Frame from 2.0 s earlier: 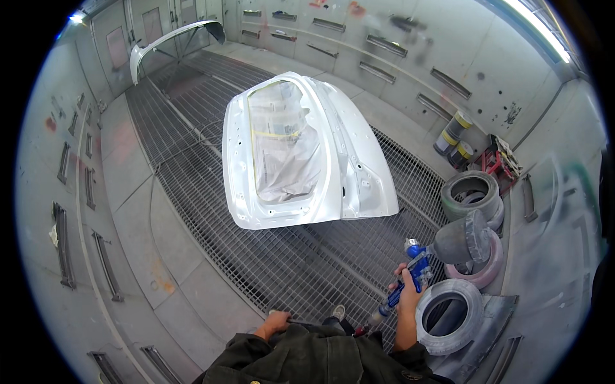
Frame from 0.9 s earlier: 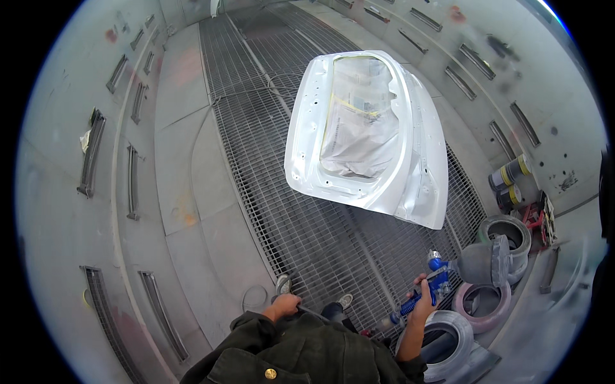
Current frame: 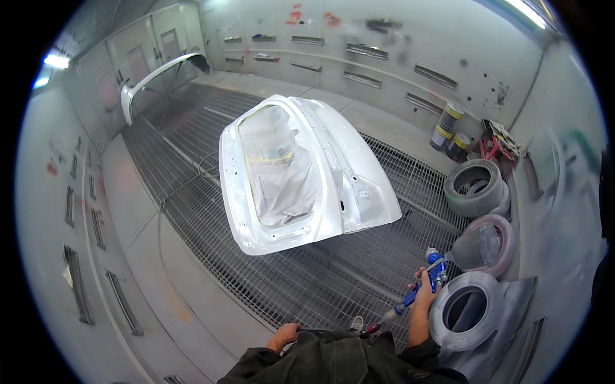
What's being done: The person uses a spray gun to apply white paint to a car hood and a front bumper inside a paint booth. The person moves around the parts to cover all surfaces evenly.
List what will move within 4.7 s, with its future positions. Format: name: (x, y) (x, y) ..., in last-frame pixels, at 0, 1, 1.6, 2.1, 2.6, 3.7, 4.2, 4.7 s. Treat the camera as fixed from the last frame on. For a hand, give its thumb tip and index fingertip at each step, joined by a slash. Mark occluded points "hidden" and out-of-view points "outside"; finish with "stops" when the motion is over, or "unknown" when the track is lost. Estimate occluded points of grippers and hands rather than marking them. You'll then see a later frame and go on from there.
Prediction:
blue spray gun with grey cup: (438, 266) (436, 261) (434, 261) (432, 261) (433, 264) (488, 211) (466, 168) (464, 139)
grey air hose: (322, 330) (317, 329) (322, 333) (321, 335) (321, 335) (375, 303) (405, 263) (432, 228)
left hand: (303, 333)/(299, 330) (302, 337)/(299, 334) (306, 338)/(306, 337) (304, 342)/(301, 340) (301, 345)/(300, 341) (362, 308)/(358, 307) (398, 269)/(393, 271) (428, 237)/(425, 239)
right hand: (425, 272)/(427, 269) (426, 267)/(426, 264) (423, 269)/(424, 266) (422, 268)/(423, 265) (422, 270)/(422, 267) (483, 219)/(480, 218) (470, 171)/(465, 175) (467, 140)/(463, 145)

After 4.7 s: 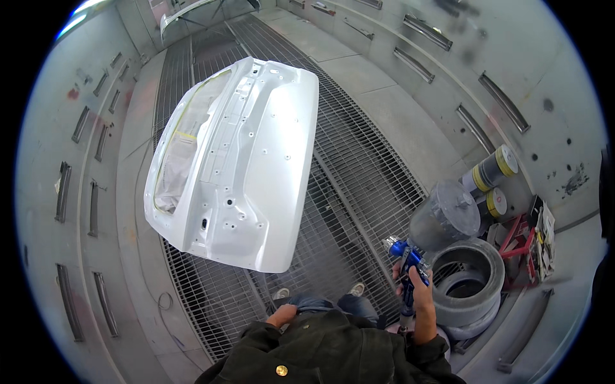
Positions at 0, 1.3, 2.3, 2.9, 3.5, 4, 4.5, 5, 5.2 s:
blue spray gun with grey cup: (410, 255) (415, 99) (365, 62) (353, 61) (362, 53) (375, 53) (353, 66) (332, 101) (320, 118)
grey air hose: (315, 308) (361, 212) (389, 176) (396, 169) (392, 171) (386, 167) (392, 173) (401, 194) (400, 210)
left hand: (296, 314)/(294, 313) (354, 226)/(350, 228) (397, 195)/(396, 199) (409, 187)/(406, 190) (405, 189)/(401, 193) (400, 184)/(395, 190) (409, 190)/(406, 195) (422, 210)/(419, 213) (421, 225)/(419, 228)
right hand: (411, 266)/(400, 264) (419, 104)/(414, 109) (371, 66)/(364, 67) (361, 67)/(353, 68) (367, 57)/(365, 62) (377, 57)/(376, 59) (358, 70)/(357, 73) (341, 106)/(339, 107) (330, 124)/(328, 125)

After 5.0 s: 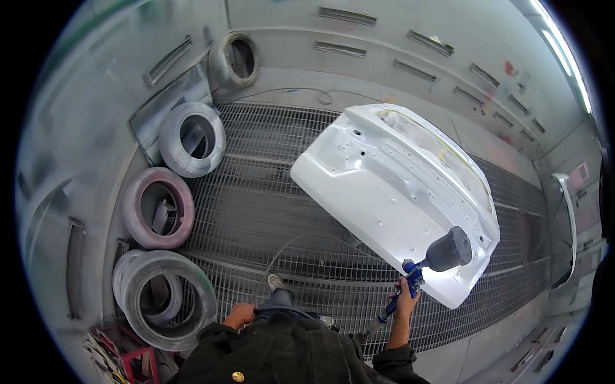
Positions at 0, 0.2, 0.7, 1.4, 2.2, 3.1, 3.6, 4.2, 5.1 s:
blue spray gun with grey cup: (414, 272) (400, 245) (368, 175) (345, 115) (327, 97) (354, 86) (341, 60) (281, 82) (353, 86)
grey air hose: (283, 309) (270, 295) (241, 244) (240, 176) (246, 126) (293, 88) (302, 62) (310, 79) (312, 68)
left hand: (253, 313)/(254, 310) (241, 300)/(241, 298) (206, 257)/(207, 254) (206, 172)/(209, 171) (232, 115)/(236, 116) (290, 79)/(291, 81) (318, 60)/(318, 62) (316, 68)/(317, 72) (318, 55)/(316, 57)
right hand: (405, 278)/(405, 279) (390, 252)/(390, 252) (356, 181)/(360, 180) (334, 118)/(338, 120) (320, 97)/(323, 99) (351, 83)/(351, 87) (338, 59)/(340, 61) (287, 82)/(287, 86) (349, 84)/(355, 88)

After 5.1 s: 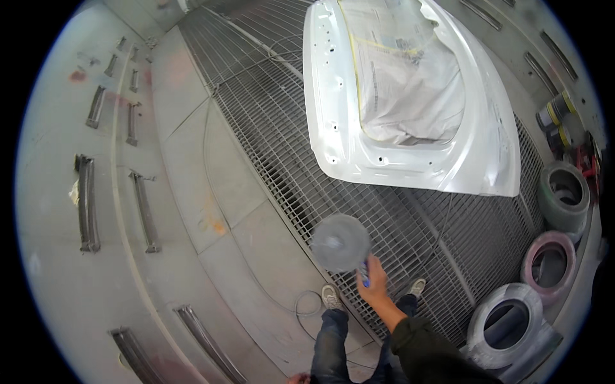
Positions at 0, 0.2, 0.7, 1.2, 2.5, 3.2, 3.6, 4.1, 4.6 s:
blue spray gun with grey cup: (361, 261) (305, 224) (321, 225) (392, 245) (505, 241) (525, 219) (557, 202) (580, 171) (562, 157)
grey air hose: (341, 360) (320, 345) (318, 341) (334, 344) (435, 312) (465, 288) (508, 265) (502, 282) (543, 230)
left hand: (309, 376)/(308, 375) outside/(293, 383) (292, 380)/(292, 377) (302, 374)/(299, 371) (410, 358)/(402, 356) (469, 341)/(463, 337) (517, 278)/(513, 269) (496, 295)/(490, 297) (543, 235)/(540, 237)
right hand: (360, 273)/(366, 252) (308, 246)/(313, 218) (321, 244)/(327, 214) (386, 269)/(398, 237) (503, 248)/(500, 249) (522, 224)/(519, 223) (557, 208)/(551, 202) (579, 180)/(573, 174) (565, 165)/(560, 159)

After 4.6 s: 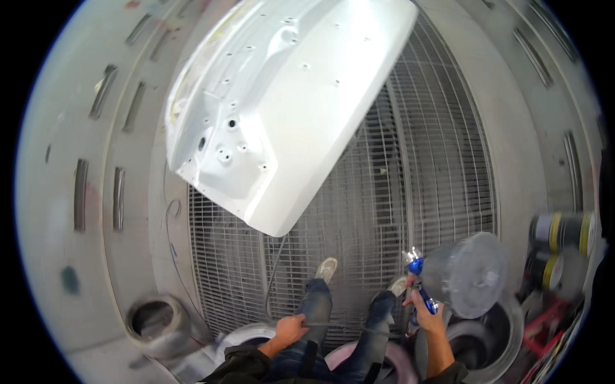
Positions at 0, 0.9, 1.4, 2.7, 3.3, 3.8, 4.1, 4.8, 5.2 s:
blue spray gun with grey cup: (423, 276) (320, 272) (363, 222) (447, 82) (448, 28) outside (438, 1) (427, 38) (400, 89)
grey air hose: (322, 324) (362, 315) (401, 300) (476, 141) (474, 100) (478, 104) (480, 92) (478, 155) (459, 226)
left hand: (308, 326)/(302, 322) (404, 305)/(395, 304) (427, 271)/(417, 271) (484, 147)/(473, 144) (487, 116)/(477, 114) (492, 128)/(488, 135) (491, 113)/(486, 118) (476, 192)/(471, 194) (454, 267)/(448, 268)
right hand: (411, 293)/(415, 276) (340, 272)/(315, 263) (381, 228)/(354, 212) (458, 89)/(444, 78) (451, 35)/(453, 36) (444, 3)/(442, 5) (442, 8)/(444, 11) (435, 46)/(427, 41) (412, 101)/(399, 91)

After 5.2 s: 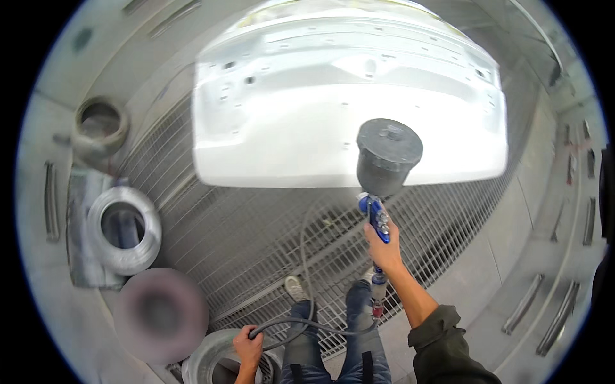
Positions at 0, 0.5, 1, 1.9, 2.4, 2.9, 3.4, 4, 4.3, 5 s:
blue spray gun with grey cup: (375, 208) (236, 190) (187, 231) (304, 281) (421, 247) (530, 203) (541, 213) (527, 197) (522, 195) (460, 203)
grey air hose: (293, 322) (233, 325) (224, 318) (296, 348) (360, 327) (429, 291) (433, 275) (437, 280) (445, 277) (355, 306)
left hand: (257, 334)/(254, 330) (206, 347)/(205, 346) (191, 317)/(189, 316) (293, 302)/(287, 309) (332, 306)/(324, 311) (402, 316)/(399, 307) (400, 300)/(397, 294) (407, 312)/(401, 303) (419, 304)/(414, 297) (313, 324)/(311, 319)
right hand: (367, 228)/(375, 207) (233, 208)/(240, 189) (196, 246)/(189, 221) (301, 305)/(315, 275) (415, 266)/(420, 247) (525, 208)/(522, 204) (534, 223)/(534, 212) (522, 202)/(519, 201) (518, 201)/(515, 206) (452, 218)/(453, 221)

